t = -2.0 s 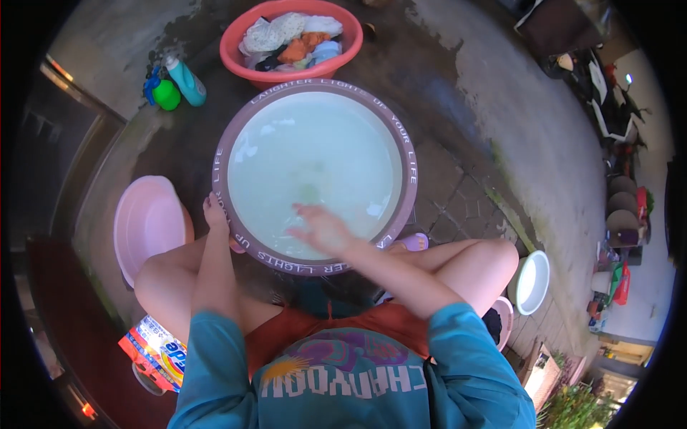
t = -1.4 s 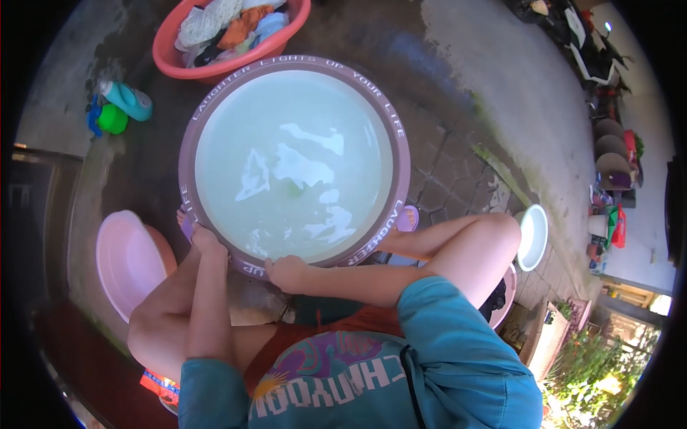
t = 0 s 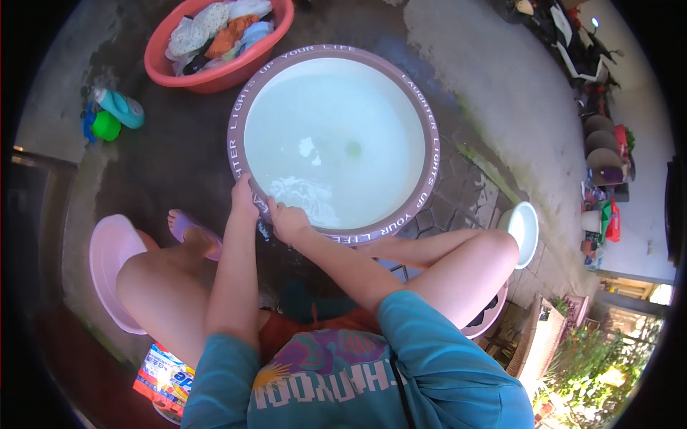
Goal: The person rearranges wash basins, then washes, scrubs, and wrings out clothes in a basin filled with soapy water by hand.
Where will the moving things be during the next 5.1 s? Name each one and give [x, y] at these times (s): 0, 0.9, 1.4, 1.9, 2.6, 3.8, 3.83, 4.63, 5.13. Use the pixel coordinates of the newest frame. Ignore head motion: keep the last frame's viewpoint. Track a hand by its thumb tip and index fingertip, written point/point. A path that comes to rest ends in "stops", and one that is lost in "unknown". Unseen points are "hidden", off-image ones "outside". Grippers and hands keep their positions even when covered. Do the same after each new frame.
large white basin with purple lettered rim: [334, 145] [389, 125] [379, 114] stops
red laundry basin: [219, 40] [219, 40] [219, 40] [219, 40] [222, 41] [225, 98] [217, 105] [205, 160] [203, 179]
left hand: [250, 169]/[255, 171] [423, 207]/[423, 219] [223, 186]/[217, 171] [239, 236]/[240, 216] [139, 300]/[139, 274] [170, 328]/[168, 293] [169, 317]/[166, 282] [154, 233]/[146, 214] [90, 301]/[88, 305]
right hand: [278, 224]/[274, 197] [444, 205]/[438, 195] [407, 151]/[404, 140] [245, 113]/[241, 98] [265, 56]/[259, 53] [254, 160]/[248, 146] [250, 167]/[243, 153] [256, 229]/[244, 224] [263, 247]/[249, 238]

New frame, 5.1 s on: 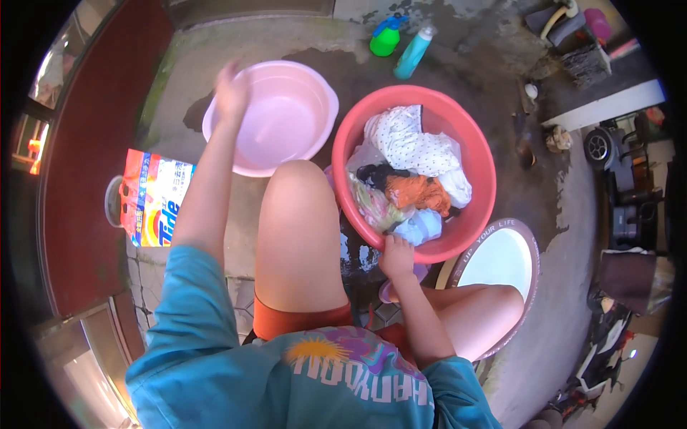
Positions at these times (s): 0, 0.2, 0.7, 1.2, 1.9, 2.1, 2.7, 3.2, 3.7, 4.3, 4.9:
red laundry basin: [414, 175] [416, 177] [433, 183] [434, 191] [436, 191] [432, 184] [415, 179] [420, 183] [415, 189] [410, 186] [410, 186]
light pink basin: [273, 118] [274, 120] [264, 70] [291, 1] [281, 24] [255, 83] [289, 133] [277, 118] stops
small light blue cloth: [420, 226] [420, 226] [420, 226] [420, 226] [420, 226] [420, 226] [420, 226] [420, 226] [420, 226] [420, 226] [406, 238]
left hand: [256, 73]/[244, 68] [226, 152]/[227, 163] [236, 96]/[237, 86] [204, 63]/[198, 71] [205, 53]/[200, 38] [199, 102]/[193, 93] [338, 228]/[349, 226] [255, 57]/[262, 54] [407, 154]/[406, 152] [406, 199]/[406, 186] [403, 195]/[403, 184]
right hand: [390, 253]/[391, 239] [390, 268]/[392, 252] [420, 263]/[422, 249] [402, 263]/[400, 250] [403, 268]/[402, 258] [404, 261]/[407, 252] [436, 243]/[433, 250] [408, 245]/[402, 245] [398, 257]/[389, 256] [423, 171]/[414, 168] [408, 242]/[415, 232]

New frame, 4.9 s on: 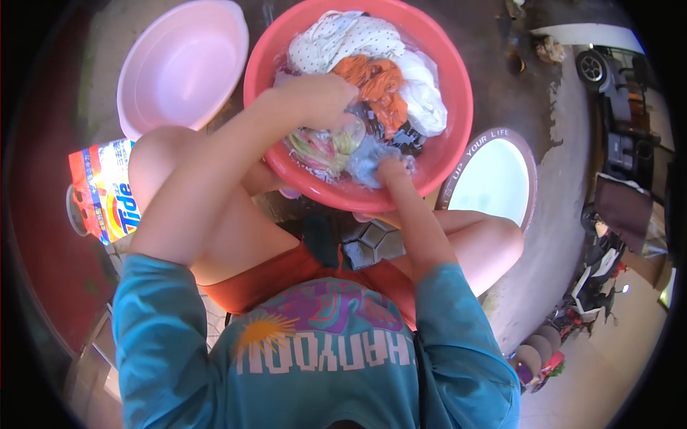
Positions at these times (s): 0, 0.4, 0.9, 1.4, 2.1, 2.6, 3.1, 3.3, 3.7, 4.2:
small light blue cloth: [372, 161] [383, 163] [374, 127] [360, 153] [369, 140] [372, 134] [387, 150] [383, 174] [396, 138] [426, 160]
left hand: [348, 118]/[348, 103] [360, 125]/[370, 135] [349, 111]/[355, 113] [365, 125]/[379, 136] [358, 123]/[366, 131] [352, 112]/[354, 115] [372, 122]/[378, 140] [383, 122]/[392, 133] [397, 140]/[410, 134] [419, 152]/[441, 157]
right hand: [377, 163]/[384, 151] [373, 168]/[383, 157] [396, 141]/[404, 137] [343, 176]/[348, 163] [372, 156]/[377, 144] [383, 147]/[395, 144] [401, 167]/[405, 162] [405, 191]/[408, 188] [424, 134]/[415, 115] [454, 127]/[454, 117]

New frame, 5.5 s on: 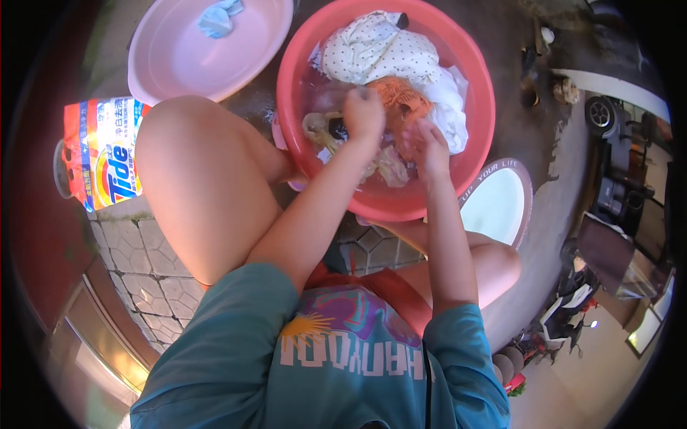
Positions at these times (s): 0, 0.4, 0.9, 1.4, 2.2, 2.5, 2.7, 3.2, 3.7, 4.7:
small grey cloth: [363, 97] [443, 157] [398, 144] [400, 151] [421, 174] [431, 170] [453, 161] [458, 184] [415, 157] [267, 35]
left hand: [376, 90]/[374, 95] [510, 167]/[506, 168] [387, 119]/[385, 127] [399, 127]/[405, 134] [423, 122]/[431, 136] [440, 166]/[446, 159] [456, 160]/[471, 152] [465, 175]/[471, 182] [421, 173]/[405, 153] [383, 140]/[374, 120]
right hand: [420, 122]/[417, 119] [447, 147]/[438, 130] [405, 158]/[414, 149] [409, 140]/[411, 147] [438, 194]/[439, 181] [450, 155]/[453, 133] [458, 165]/[454, 151] [470, 139]/[476, 144] [421, 127]/[427, 139] [401, 131]/[432, 121]

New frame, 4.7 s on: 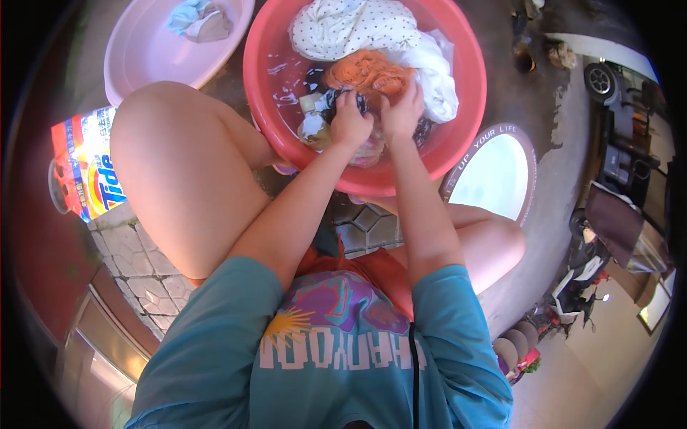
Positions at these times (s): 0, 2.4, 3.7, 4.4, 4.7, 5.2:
orange garment: [371, 75] [372, 101] [382, 98] [407, 106] [517, 146] [396, 98]
left hand: [363, 112]/[351, 93] [372, 79]/[389, 92] [398, 91]/[397, 85] [363, 118]/[368, 125] [376, 130]/[371, 134] [376, 128]/[385, 137]
right hand: [382, 101]/[415, 88] [386, 99]/[389, 103] [386, 108]/[400, 95] [451, 112]/[449, 97] [622, 168]/[622, 119] [397, 123]/[413, 98]

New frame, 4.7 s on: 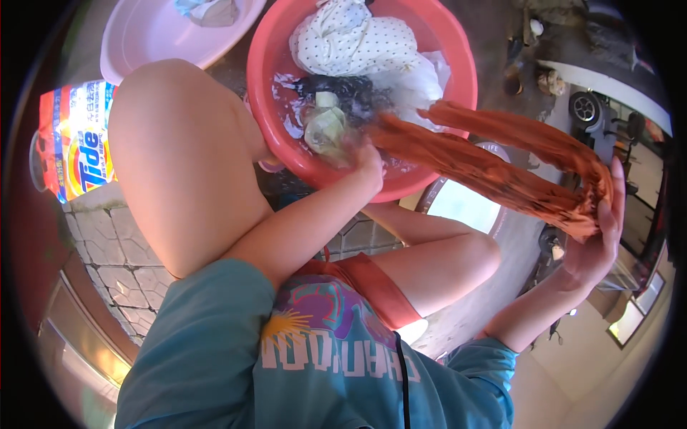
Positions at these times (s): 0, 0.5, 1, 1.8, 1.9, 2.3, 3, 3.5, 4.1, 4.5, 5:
orange garment: [510, 172] [389, 109] [485, 171] [443, 132] [434, 126] [448, 140] [442, 116] [431, 112] [483, 109] [465, 151] [402, 154]
left hand: [364, 137]/[358, 141] [366, 136]/[372, 145] [387, 123]/[419, 147] [446, 124]/[462, 133] [435, 112]/[452, 120] [434, 108]/[472, 110] [432, 150]/[426, 109] [399, 88]/[402, 110] [448, 46]/[444, 39] [486, 196]/[501, 210] [407, 233]/[410, 231]
right hand: [599, 197]/[605, 155] [385, 133]/[403, 110] [571, 202]/[570, 183] [503, 74]/[500, 78] [478, 93]/[463, 98] [422, 111]/[411, 86] [460, 77]/[470, 64] [504, 89]/[518, 81] [540, 135]/[547, 133] [452, 96]/[437, 90] [383, 112]/[378, 107]

